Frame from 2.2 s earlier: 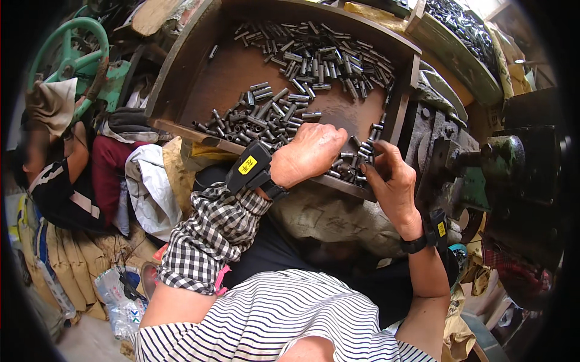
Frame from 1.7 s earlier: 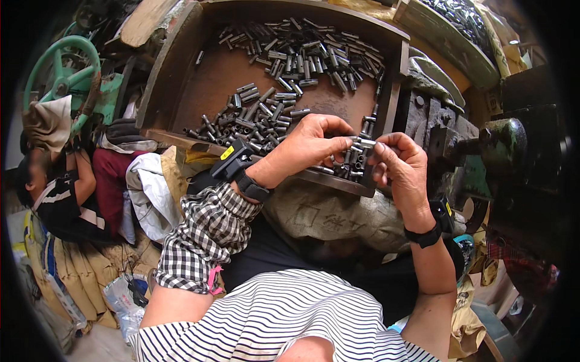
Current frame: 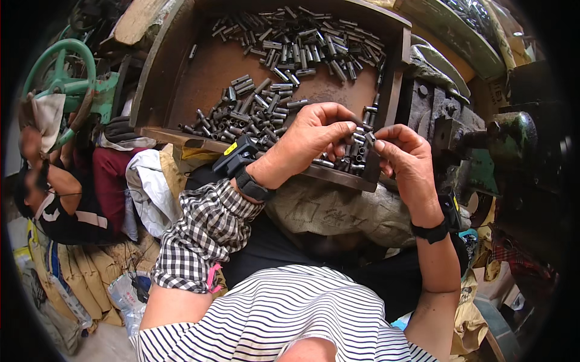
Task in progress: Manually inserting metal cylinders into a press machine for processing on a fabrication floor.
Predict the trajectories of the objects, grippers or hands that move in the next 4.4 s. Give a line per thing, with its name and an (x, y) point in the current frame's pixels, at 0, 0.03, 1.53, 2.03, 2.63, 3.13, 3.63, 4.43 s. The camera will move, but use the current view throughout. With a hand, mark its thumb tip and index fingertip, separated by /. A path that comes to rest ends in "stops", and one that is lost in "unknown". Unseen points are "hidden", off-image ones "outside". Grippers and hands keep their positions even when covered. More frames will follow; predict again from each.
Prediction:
small metal cylinder: (368, 136) (368, 136) (294, 111) hidden hidden hidden hidden hidden
small metal cylinder: hidden hidden hidden (370, 135) (366, 136) (367, 130) (370, 135) (248, 79)
left hand: (352, 124)/(357, 124) (353, 125)/(357, 125) (303, 119)/(304, 114) (340, 142)/(340, 135) (345, 121)/(352, 120) (351, 120)/(359, 121) (366, 133)/(369, 131) (257, 74)/(258, 71)
right hand: (377, 142)/(374, 134) (378, 142)/(375, 135) (322, 109)/(322, 100) (374, 144)/(376, 128) (381, 133)/(381, 133) (388, 130)/(385, 130) (384, 135)/(385, 136) (287, 70)/(274, 52)

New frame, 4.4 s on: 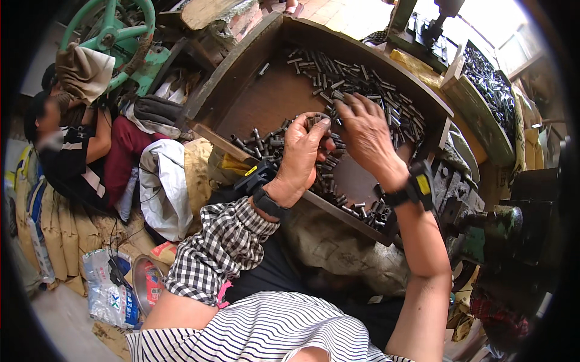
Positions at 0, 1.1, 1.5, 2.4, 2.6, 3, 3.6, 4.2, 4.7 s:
press handwheel wrapped in red plaid cloth: (500, 321) (500, 321) (500, 321) (500, 321) (500, 321) (500, 321) (500, 321) (500, 321) (511, 300)
small metal cylinder: hidden hidden (379, 186) (391, 200) (388, 198) (389, 198) (393, 208) (373, 180) (426, 200)
left hand: (327, 121)/(327, 118) (333, 164)/(334, 160) (341, 165)/(338, 160) (380, 185)/(383, 186) (380, 181)/(381, 182) (382, 183)/(383, 184) (389, 202)/(388, 201) (368, 173)/(367, 171) (421, 195)/(417, 194)
right hand: (348, 125)/(343, 105) (380, 180)/(383, 180) (377, 187)/(384, 181) (397, 206)/(394, 201) (395, 209)/(396, 201) (401, 207)/(402, 200) (399, 213)/(406, 204) (462, 329)/(468, 321) (506, 309)/(512, 304)

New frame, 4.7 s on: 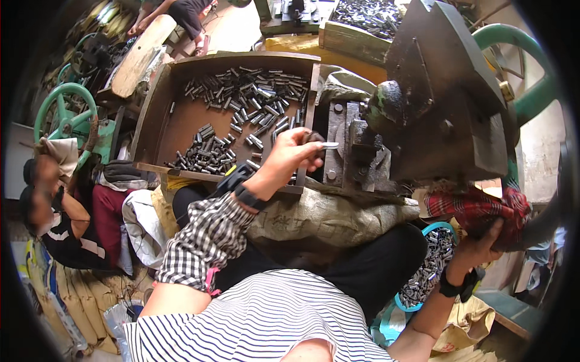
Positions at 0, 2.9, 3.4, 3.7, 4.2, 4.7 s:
press handwheel wrapped in red plaid cloth: (503, 208) hidden (520, 248) (522, 255) (479, 223) (479, 223)
left hand: (319, 143)/(318, 143) (349, 138)/(356, 135) (363, 140)/(362, 138) (317, 132)/(317, 121) (257, 157)/(260, 147) (266, 153)/(266, 149)

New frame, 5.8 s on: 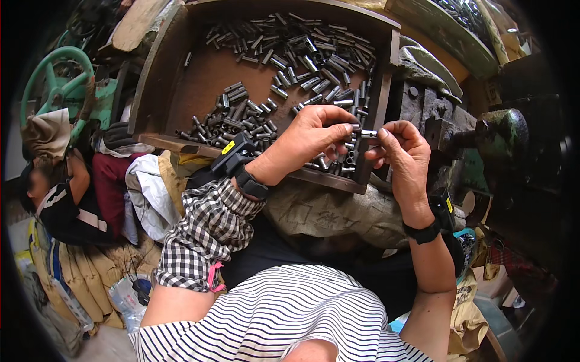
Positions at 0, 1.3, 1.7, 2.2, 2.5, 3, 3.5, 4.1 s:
small metal cylinder: (367, 133) (347, 167) (305, 112) hidden hidden hidden hidden hidden
left hand: (355, 129)/(358, 125) (350, 176)/(365, 143) (303, 115)/(309, 109) (309, 133)/(308, 129) (319, 130)/(316, 122) (326, 111)/(335, 114) (333, 113)/(340, 116) (341, 122)/(345, 124)
right hand: (385, 129)/(382, 131) (361, 156)/(362, 153) (353, 108)/(349, 101) (349, 139)/(359, 131) (358, 137)/(362, 134) (363, 136)/(361, 131) (369, 133)/(368, 130) (367, 134)/(372, 135)

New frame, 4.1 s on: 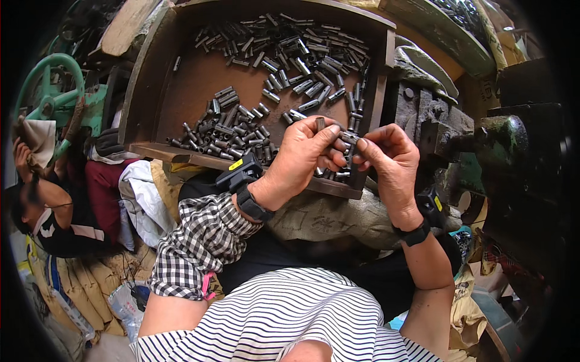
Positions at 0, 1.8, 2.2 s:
small metal cylinder: (349, 138) (422, 137) hidden
left hand: (336, 127)/(340, 129) (417, 130)/(413, 129) (428, 136)/(425, 133)

